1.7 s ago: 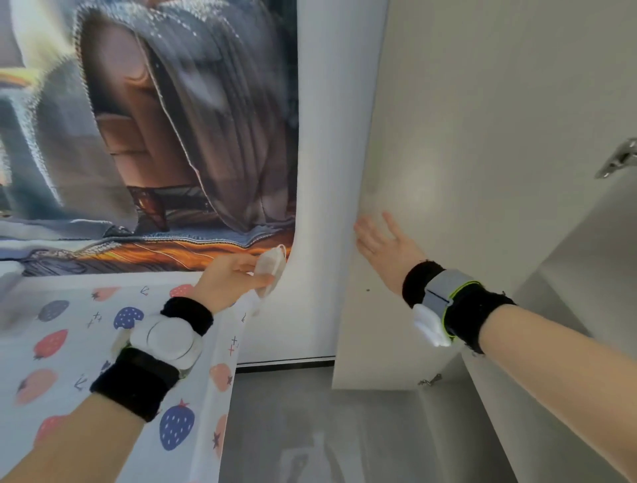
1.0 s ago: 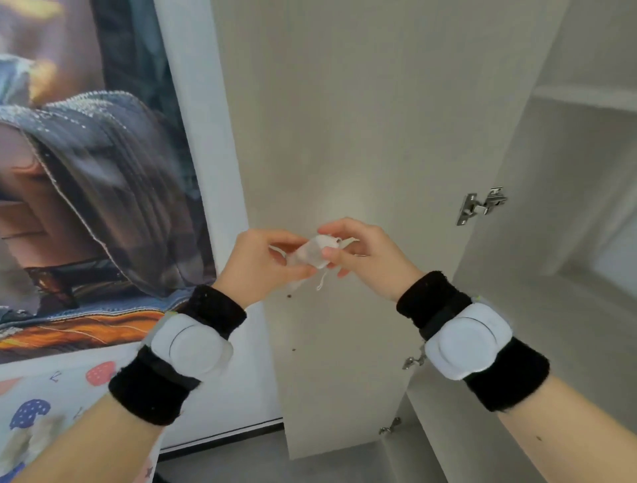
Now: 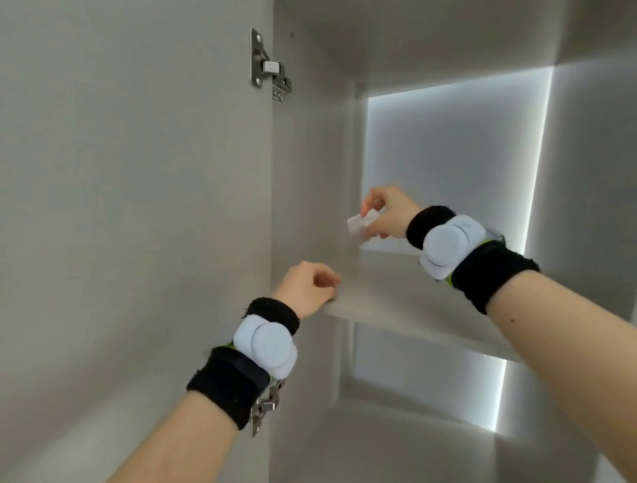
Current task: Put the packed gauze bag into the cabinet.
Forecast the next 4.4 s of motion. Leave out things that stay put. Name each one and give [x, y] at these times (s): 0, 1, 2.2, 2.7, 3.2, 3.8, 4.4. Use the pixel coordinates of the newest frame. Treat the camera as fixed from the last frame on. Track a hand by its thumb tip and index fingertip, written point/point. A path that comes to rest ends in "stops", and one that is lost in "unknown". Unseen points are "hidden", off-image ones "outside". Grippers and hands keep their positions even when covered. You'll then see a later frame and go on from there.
white gauze bag: [362, 225] [372, 244] hidden hidden hidden hidden hidden
right hand: [366, 228]/[363, 216] [384, 253]/[370, 237] outside unknown

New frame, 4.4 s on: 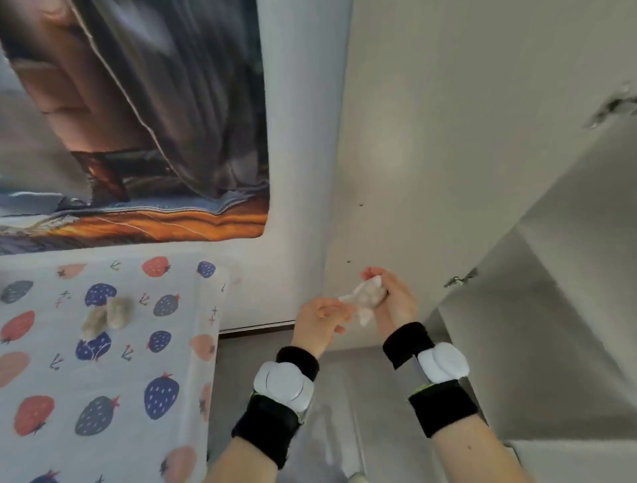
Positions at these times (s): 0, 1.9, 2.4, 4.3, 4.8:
white gauze bag: [366, 296] outside stops
white gauze bag: [118, 312] hidden hidden hidden [113, 331]
left hand: [349, 308]/[342, 309] [558, 238]/[574, 235] [582, 217]/[599, 218] [36, 466]/[43, 452] [53, 464]/[57, 450]
right hand: [378, 274]/[366, 275] outside outside unknown

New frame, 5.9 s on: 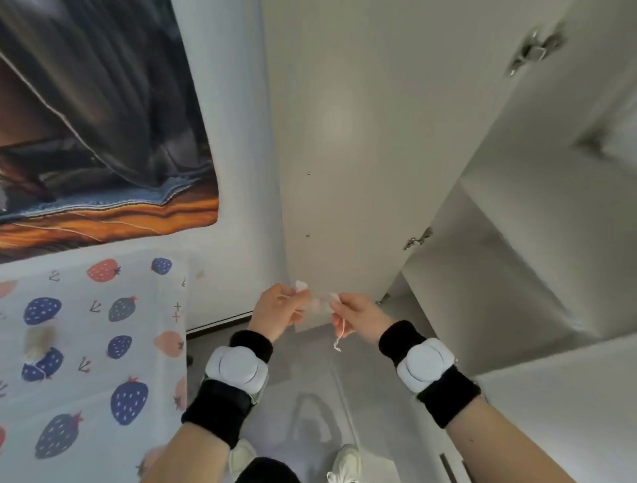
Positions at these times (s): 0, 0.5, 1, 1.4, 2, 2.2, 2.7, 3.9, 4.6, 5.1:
white gauze bag: [317, 302] [378, 290] [432, 298] [449, 285] [497, 244] stops
white gauze bag: [39, 344] hidden hidden hidden hidden hidden hidden [43, 346] [216, 320] [316, 303]
left hand: [309, 291]/[301, 297] [372, 276]/[367, 287] [377, 272]/[382, 275] [409, 270]/[417, 271] [416, 282]/[422, 279] [410, 281]/[416, 279] [314, 288]/[326, 286] outside [212, 321]/[212, 316] [310, 299]/[305, 312]
right hand: [331, 304]/[336, 317] [398, 291]/[412, 307] [440, 309]/[441, 314] [455, 292]/[450, 295] [487, 279]/[490, 283] [470, 282]/[476, 284] [339, 290]/[333, 290] [35, 354]/[48, 333] [221, 310]/[224, 325] [324, 305]/[325, 301]

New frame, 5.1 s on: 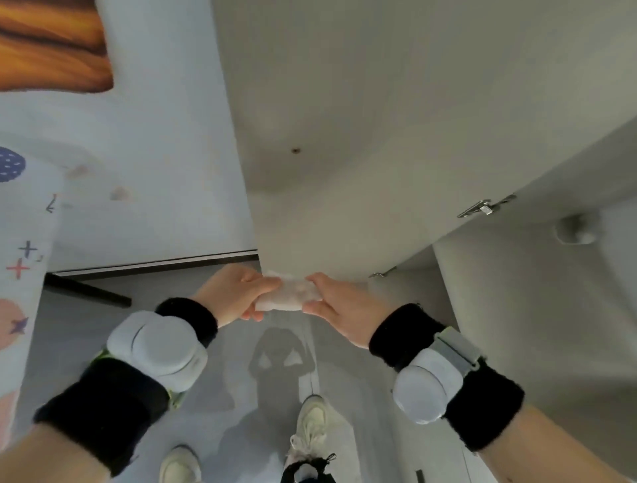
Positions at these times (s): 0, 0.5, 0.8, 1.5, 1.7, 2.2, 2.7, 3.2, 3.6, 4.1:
white gauze bag: [287, 295] [353, 307] [371, 340] [461, 279] [461, 279] hidden hidden hidden hidden hidden
beige cabinet door: [398, 119] [398, 119] [398, 119] [398, 119] [398, 119] [398, 119] [398, 119] outside outside hidden
left hand: [278, 280]/[266, 301] [320, 300]/[323, 304] [345, 330]/[353, 334] [366, 317]/[370, 322] [360, 311]/[365, 316] [380, 218]/[395, 229] unknown
right hand: [301, 300]/[305, 287] [353, 315]/[354, 325] [371, 342]/[368, 352] [420, 325]/[420, 332] [407, 314]/[408, 320] [426, 230]/[418, 231] unknown

